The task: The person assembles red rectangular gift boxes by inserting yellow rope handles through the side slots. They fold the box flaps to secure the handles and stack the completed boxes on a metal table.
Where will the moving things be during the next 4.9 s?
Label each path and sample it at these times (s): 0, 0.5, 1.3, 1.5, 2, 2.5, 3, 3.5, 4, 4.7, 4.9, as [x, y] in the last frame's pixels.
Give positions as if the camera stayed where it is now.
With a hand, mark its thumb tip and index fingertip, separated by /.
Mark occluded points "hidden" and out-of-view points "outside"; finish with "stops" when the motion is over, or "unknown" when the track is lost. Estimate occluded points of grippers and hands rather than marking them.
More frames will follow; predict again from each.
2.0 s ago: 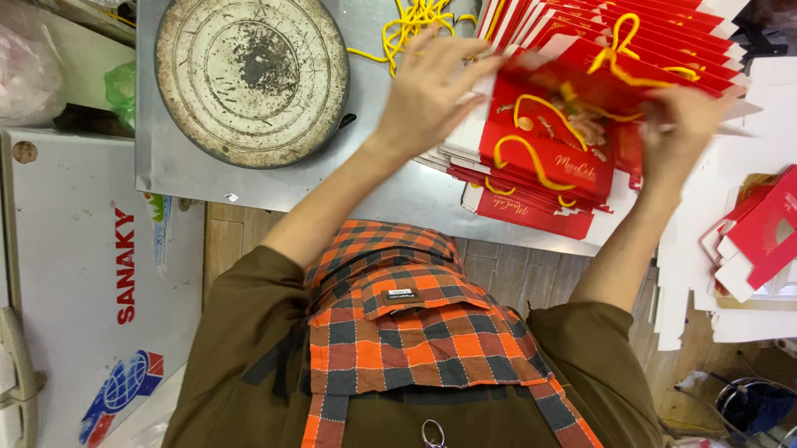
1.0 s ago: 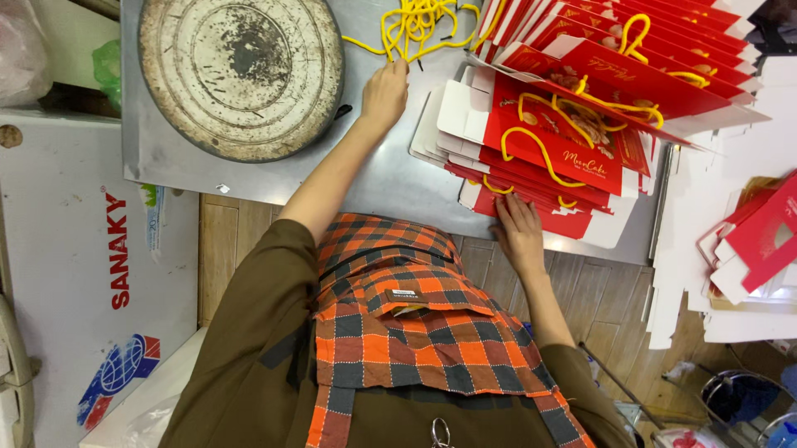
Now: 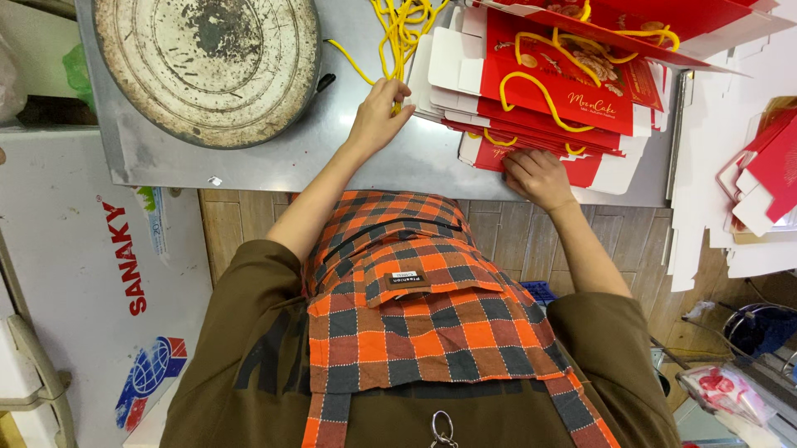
red floral mooncake gift box: [545, 164] [565, 157] [453, 216] [523, 196] [473, 204] [565, 229] [510, 117] [527, 92] [546, 40] outside [247, 13]
yellow rope handle: hidden hidden hidden hidden [392, 127] [460, 88] outside outside outside [444, 9] [431, 19]
tangled bunch of yellow ropes: [403, 27] [400, 22] [404, 30] [390, 19] [398, 37] [364, 45] [328, 38] stops
stack of flat red gift boxes: [548, 90] [547, 86] [520, 131] stops
left hand: [412, 108]/[405, 94] [396, 89]/[403, 70] [411, 41]/[412, 21] [407, 65]/[409, 27] [351, 76]/[369, 68] [302, 21]/[310, 23] [392, 59]/[370, 56] [360, 77]/[372, 73] [380, 146]/[345, 55] [350, 104]/[310, 63] [300, 61]/[275, 45]
right hand: [512, 171]/[508, 161] [537, 157]/[531, 143] [421, 75]/[418, 91] [444, 63]/[409, 89] [412, 107]/[418, 118] [639, 93]/[602, 112] outside outside outside outside [478, 0]/outside

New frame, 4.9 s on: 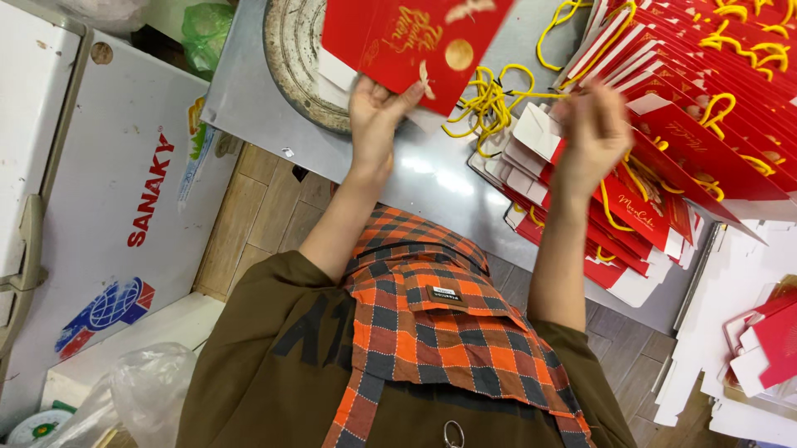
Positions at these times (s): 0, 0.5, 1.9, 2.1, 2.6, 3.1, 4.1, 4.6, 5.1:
red floral mooncake gift box: [417, 37] [435, 46] [512, 53] [492, 54] [474, 63] [408, 36] [369, 51] [383, 57] [396, 54]
yellow rope handle: [536, 96] [493, 128] [542, 109] [529, 118] [514, 140] [515, 127] [352, 85] [344, 84] [306, 70]
left hand: [419, 87]/[401, 66] [416, 94]/[419, 64] [474, 148]/[478, 134] [483, 144]/[484, 128] [475, 157]/[478, 136] [398, 123]/[402, 99] [348, 127]/[331, 98] [352, 61]/[324, 60] [351, 83]/[352, 74]
right hand: [581, 97]/[585, 83] [505, 101]/[525, 101] [515, 137]/[505, 111] [509, 138]/[498, 109] [495, 144]/[507, 117] [572, 149]/[584, 141] [443, 115]/[464, 93] [438, 126]/[444, 101] [434, 110]/[439, 88]

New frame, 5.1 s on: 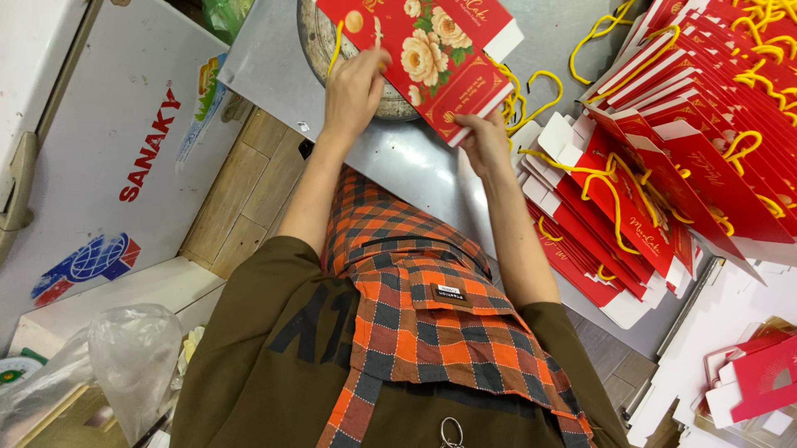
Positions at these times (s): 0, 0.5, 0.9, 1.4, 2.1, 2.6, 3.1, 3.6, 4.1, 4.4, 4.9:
red floral mooncake gift box: [430, 50] [458, 64] [466, 62] [464, 64] [463, 67] [455, 71] [458, 81] [473, 74] [468, 62] [486, 65] [497, 71]
yellow rope handle: [336, 52] [366, 78] [382, 109] [382, 106] [382, 101] [375, 85] [369, 72] [387, 43] [382, 38] [416, 33] [433, 24]
left hand: [380, 73]/[382, 64] [435, 99]/[442, 92] [461, 122]/[459, 108] [451, 115]/[454, 102] [453, 123]/[453, 118] [444, 133]/[432, 106] [423, 126]/[418, 101] [425, 104]/[419, 92] [425, 97]/[421, 86] [433, 87]/[431, 76] [435, 81]/[433, 77]
right hand: [459, 113]/[467, 92] [550, 130]/[512, 102] [481, 128]/[497, 105] [487, 120]/[491, 111] [481, 119]/[487, 109] [466, 137]/[473, 123] [454, 162]/[464, 120] [434, 117]/[445, 91] [425, 111]/[441, 80] [424, 114]/[442, 79] [423, 119]/[443, 81]

